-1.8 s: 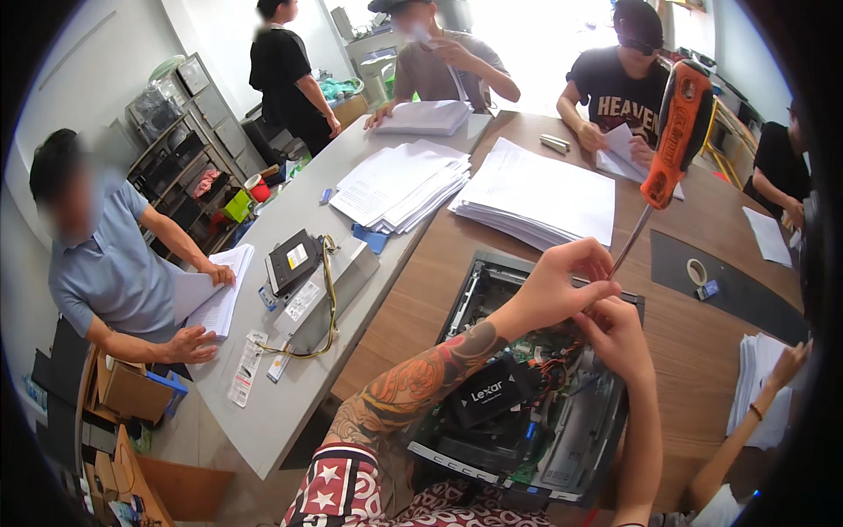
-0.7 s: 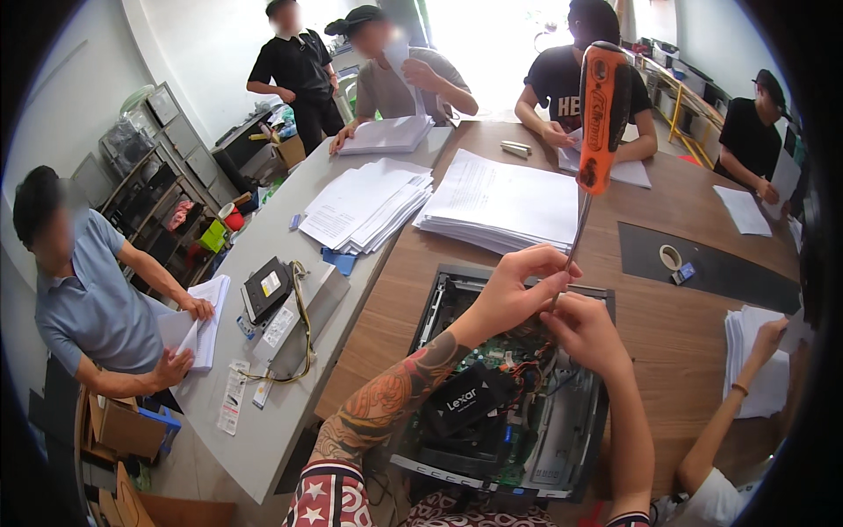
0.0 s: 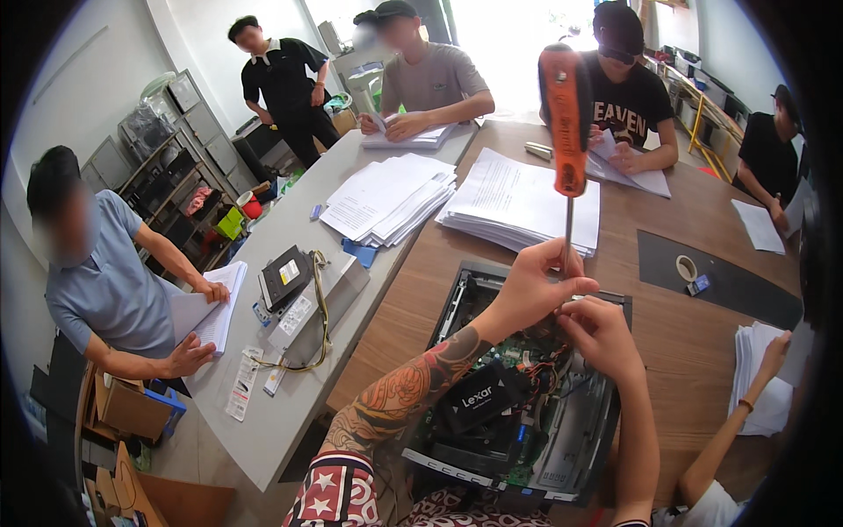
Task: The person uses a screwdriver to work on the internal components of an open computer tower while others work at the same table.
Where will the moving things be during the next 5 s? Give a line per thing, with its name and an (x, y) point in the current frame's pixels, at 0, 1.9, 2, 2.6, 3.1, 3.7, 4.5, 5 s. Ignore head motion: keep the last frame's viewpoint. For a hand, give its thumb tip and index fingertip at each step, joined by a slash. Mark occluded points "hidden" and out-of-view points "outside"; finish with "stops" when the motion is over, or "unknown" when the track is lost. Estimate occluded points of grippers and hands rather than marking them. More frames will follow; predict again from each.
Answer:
orange and black screwdriver: (570, 182) (613, 178) (618, 178) (633, 199) (658, 213) (638, 193) (623, 190) (630, 181)
left hand: (591, 288)/(571, 278) (587, 271)/(584, 277) (590, 272)/(587, 277) (598, 285)/(601, 296) (605, 292)/(615, 302) (613, 283)/(611, 290) (595, 276)/(607, 287) (603, 274)/(604, 284)
right hand: (562, 322)/(564, 313) (584, 305)/(581, 283) (602, 294)/(597, 269) (677, 28)/(695, 104) (699, 81)/(679, 111) (661, 41)/(615, 44) (655, 37)/(611, 39) (602, 49)/(617, 70)

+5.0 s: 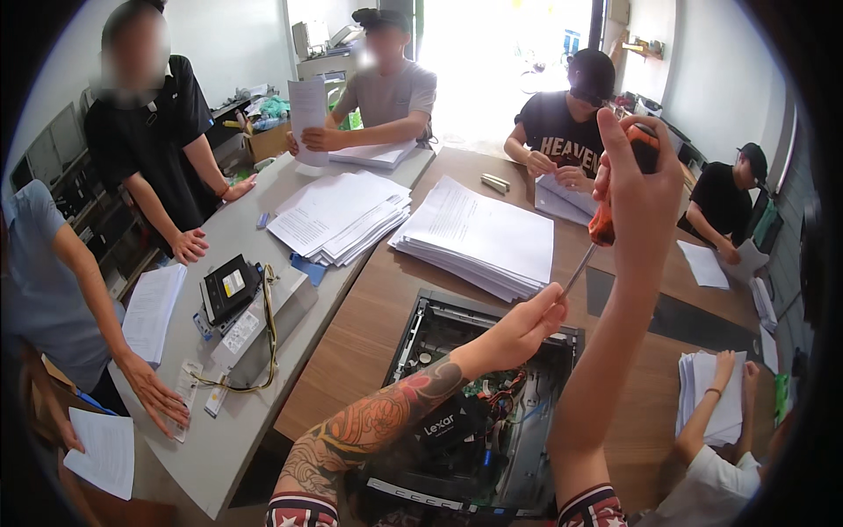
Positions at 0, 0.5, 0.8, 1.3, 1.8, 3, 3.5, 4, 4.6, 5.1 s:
orange and black screwdriver: (602, 229) (588, 228) (594, 237) (611, 255) (610, 264) (533, 216) (569, 252) (536, 253) (578, 287) (557, 234)
left hand: (563, 310)/(562, 318) (556, 311)/(552, 326) (553, 314)/(548, 330) (556, 322)/(552, 341) (554, 330)/(546, 351) (471, 339)/(470, 329) (476, 344)/(471, 321) (553, 212)/(490, 120) (708, 201)/(654, 219) (612, 101)/(593, 132)
right hand: (606, 111)/(611, 131) (580, 124)/(589, 148) (659, 140)/(600, 120) (679, 142)/(642, 146) (713, 164)/(643, 112) (540, 281)/(527, 243) (586, 282)/(541, 254) (546, 287)/(522, 265) (514, 304)/(512, 314) (526, 284)/(506, 294)

